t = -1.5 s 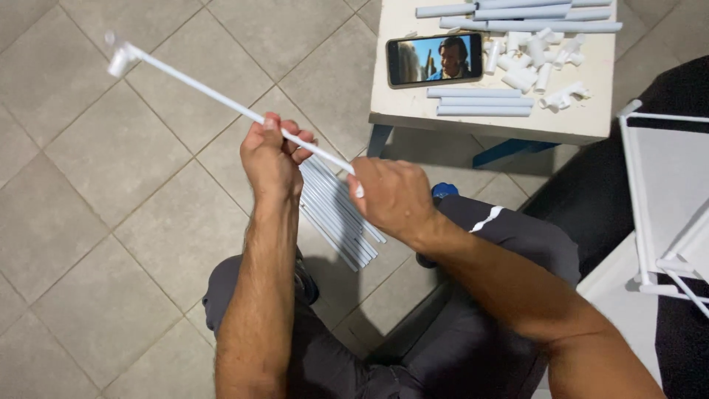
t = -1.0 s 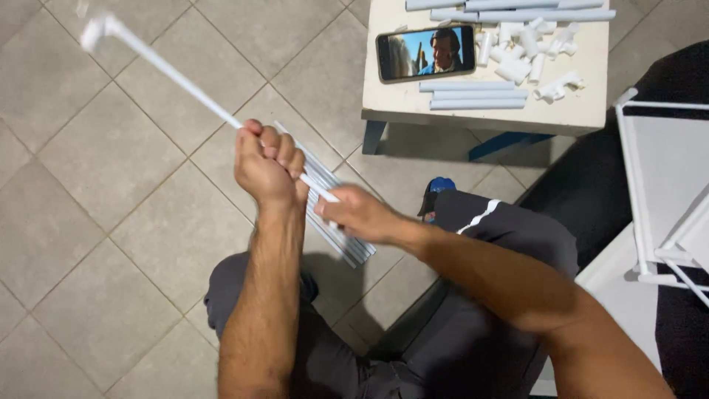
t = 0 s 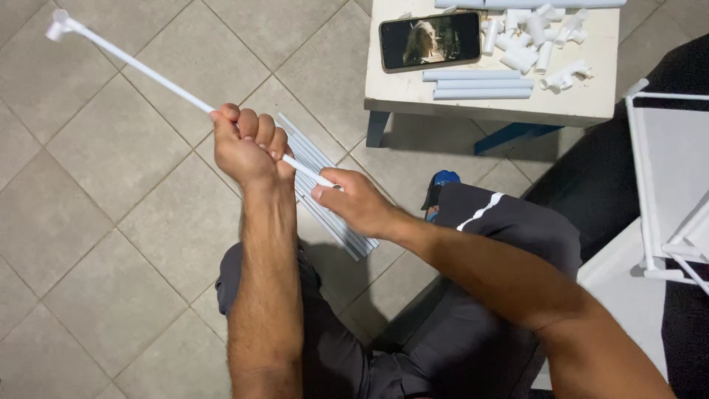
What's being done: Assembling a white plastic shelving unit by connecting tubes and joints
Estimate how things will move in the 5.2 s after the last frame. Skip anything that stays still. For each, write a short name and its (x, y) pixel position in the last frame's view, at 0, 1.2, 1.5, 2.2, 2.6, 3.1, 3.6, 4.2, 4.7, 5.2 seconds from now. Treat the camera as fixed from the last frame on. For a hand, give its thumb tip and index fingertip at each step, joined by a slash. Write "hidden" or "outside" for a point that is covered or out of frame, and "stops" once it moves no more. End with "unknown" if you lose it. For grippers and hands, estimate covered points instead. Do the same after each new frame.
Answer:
long white tube: (208, 109) (166, 90) (290, 165) (253, 176) (248, 186) (247, 189) (246, 187) (238, 189) (248, 194) (212, 210)
white plastic corner connector: (61, 24) (343, 116) (392, 132) (348, 171) (364, 177) (363, 175) (362, 176) (363, 179) (374, 198) (491, 57)
white plastic corner connector: (336, 188) (372, 165) (406, 165) (374, 200) (369, 200) hidden hidden hidden hidden hidden
left hand: (217, 113)/(234, 116) (201, 136)/(229, 150) (275, 175)/(275, 167) (330, 182)/(332, 174) (336, 180)/(333, 186) (335, 183)/(335, 184) (336, 188)/(333, 184) (336, 187)/(332, 189) (345, 188)/(330, 195) (292, 175)/(278, 197)
right hand: (315, 188)/(324, 196) (357, 164)/(356, 165) (409, 116)/(376, 127) (346, 180)/(341, 181) (342, 178)/(340, 176) (339, 190)/(338, 171) (341, 193)/(342, 178) (343, 193)/(343, 178) (357, 190)/(367, 192) (463, 58)/(484, 53)

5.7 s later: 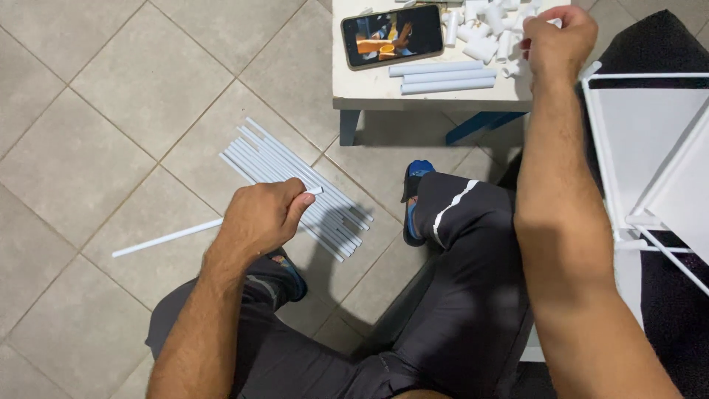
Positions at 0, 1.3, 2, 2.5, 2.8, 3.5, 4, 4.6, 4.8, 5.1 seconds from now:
long white tube: (217, 223) (221, 224) (218, 183) (278, 216) (317, 208) hidden hidden hidden hidden hidden
white fabric shelf panel: (681, 199) (681, 199) (681, 199) (681, 199) (681, 199) (681, 199) (681, 199) outside outside outside
white tube with end connector: hidden hidden hidden hidden hidden hidden (680, 238) outside outside outside
left hand: (309, 197)/(287, 209) (314, 200)/(294, 211) (327, 214)/(325, 210) (381, 272)/(381, 274) (384, 283)/(382, 288) (384, 299)/(384, 295) (333, 245)/(327, 238) (346, 247)/(346, 230) (351, 243)/(348, 228) (344, 237)/(343, 221)
right hand: (527, 25)/(536, 21) (602, 1)/(569, 14) outside (297, 238)/(304, 237) (325, 223)/(319, 212) (310, 200)/(307, 194) (299, 215)/(301, 213) (656, 265)/(658, 257) (657, 227)/(684, 228) (652, 211)/(667, 207)

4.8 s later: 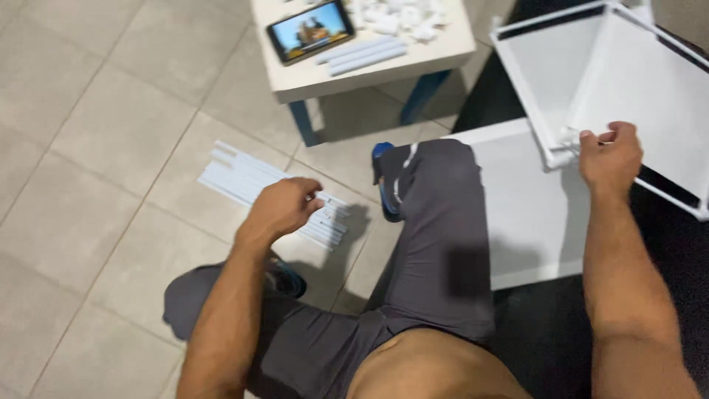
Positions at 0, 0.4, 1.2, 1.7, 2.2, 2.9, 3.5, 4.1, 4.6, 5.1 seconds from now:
white fabric shelf panel: (648, 105) (631, 92) (201, 81) (34, 287) (92, 153) (125, 98) (134, 123) (111, 86) (145, 148) (169, 187)
white tube with end connector: (648, 186) (647, 171) hidden hidden hidden hidden hidden hidden (179, 190) (128, 163)
two white tubes joined in an L: hidden hidden hidden outside (10, 170) (66, 133) (64, 136) (55, 137) hidden hidden
left hand: (322, 204)/(318, 194) (315, 200)/(312, 188) (221, 159)/(237, 145) outside (286, 220)/(280, 212) (292, 203)/(294, 209) (310, 213)/(305, 231) (288, 199)/(275, 207) (74, 237)/(93, 221) (147, 208)/(104, 209)
right hand: (588, 132)/(610, 127) (587, 124)/(599, 117) (378, 148)/(382, 144) (306, 216)/(306, 219) (295, 183)/(304, 189) (305, 236)/(321, 204) (308, 230)/(341, 209) (305, 224)/(318, 198) (329, 167)/(327, 157) (293, 179)/(310, 178)

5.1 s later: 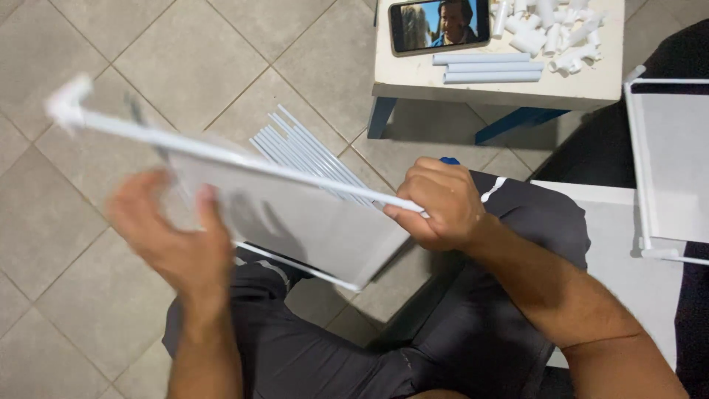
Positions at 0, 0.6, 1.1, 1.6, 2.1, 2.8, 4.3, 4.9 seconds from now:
white fabric shelf panel: (299, 227) (257, 138) (236, 161) (270, 203) (245, 238) (257, 278) (258, 272) (256, 278)
white tube with end connector: (238, 161) (281, 105) (254, 116) (282, 112) (274, 107) (310, 111) (319, 117) (344, 116)
two white tubes joined in an L: hidden (229, 265) (112, 320) (90, 328) (77, 322) (149, 292) (150, 279) (150, 285)
white plastic corner connector: hidden (409, 222) (365, 244) (375, 242) (368, 241) (382, 247) (393, 246) (391, 255)
left hand: (216, 185)/(174, 177) (378, 234)/(375, 227) (335, 257)/(321, 251) (341, 265)/(320, 257) (327, 263)/(309, 257) (360, 265)/(352, 259) (373, 259)/(354, 258) (369, 265)/(355, 259)
right hand: (386, 204)/(403, 206) (379, 237)/(392, 221) (338, 261)/(355, 238) (352, 252)/(363, 238) (347, 253)/(363, 235) (353, 262)/(365, 246) (370, 265)/(383, 244) (376, 292)/(374, 181)

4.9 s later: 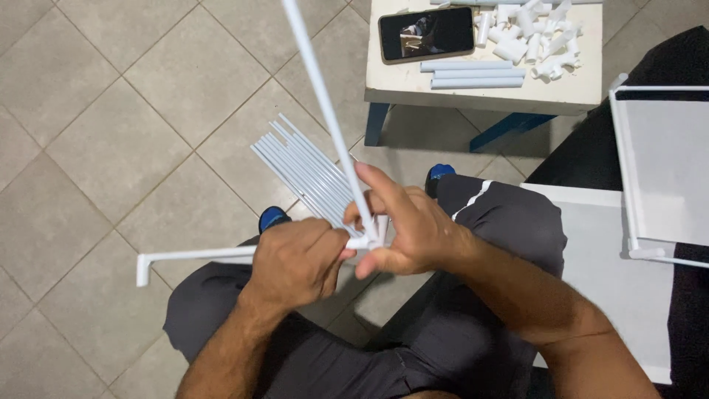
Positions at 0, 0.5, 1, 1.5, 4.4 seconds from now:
white fabric shelf panel: (244, 259) (288, 246) (289, 250) (294, 256) (319, 214)
white tube with end connector: (325, 109) (412, 117) (503, 171) (542, 158) outside
two white tubes joined in an L: (144, 262) (160, 206) (142, 200) (135, 215) (203, 198)
white plastic corner connector: (370, 238) (392, 291) (413, 341) hidden (485, 22)
left hand: (351, 249)/(340, 247) (368, 314)/(356, 292) (385, 320)/(370, 300) (394, 341)/(380, 319) (398, 233)/(386, 229)
right hand: (356, 273)/(354, 170) (366, 307)/(382, 294) (386, 348)/(425, 313) (398, 337)/(443, 341) (466, 19)/outside

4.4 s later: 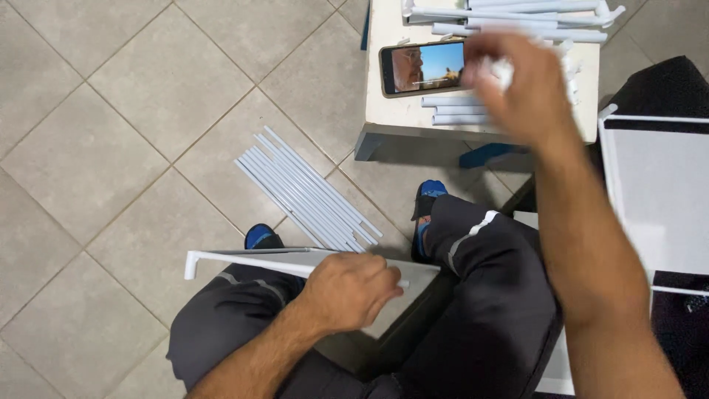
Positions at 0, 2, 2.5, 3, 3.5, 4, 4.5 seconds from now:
white fabric shelf panel: (321, 272) hidden (662, 305) (632, 309) stops
two white tubes joined in an L: (193, 258) (199, 319) (208, 316) (273, 314) (212, 292) (248, 227) (306, 204)
left hand: (404, 289)/(391, 282) (110, 273)/(148, 256) (57, 270)/(102, 252) (169, 240)/(204, 232) (93, 226)/(119, 204) (279, 227)/(241, 194) (333, 216)/(307, 167)

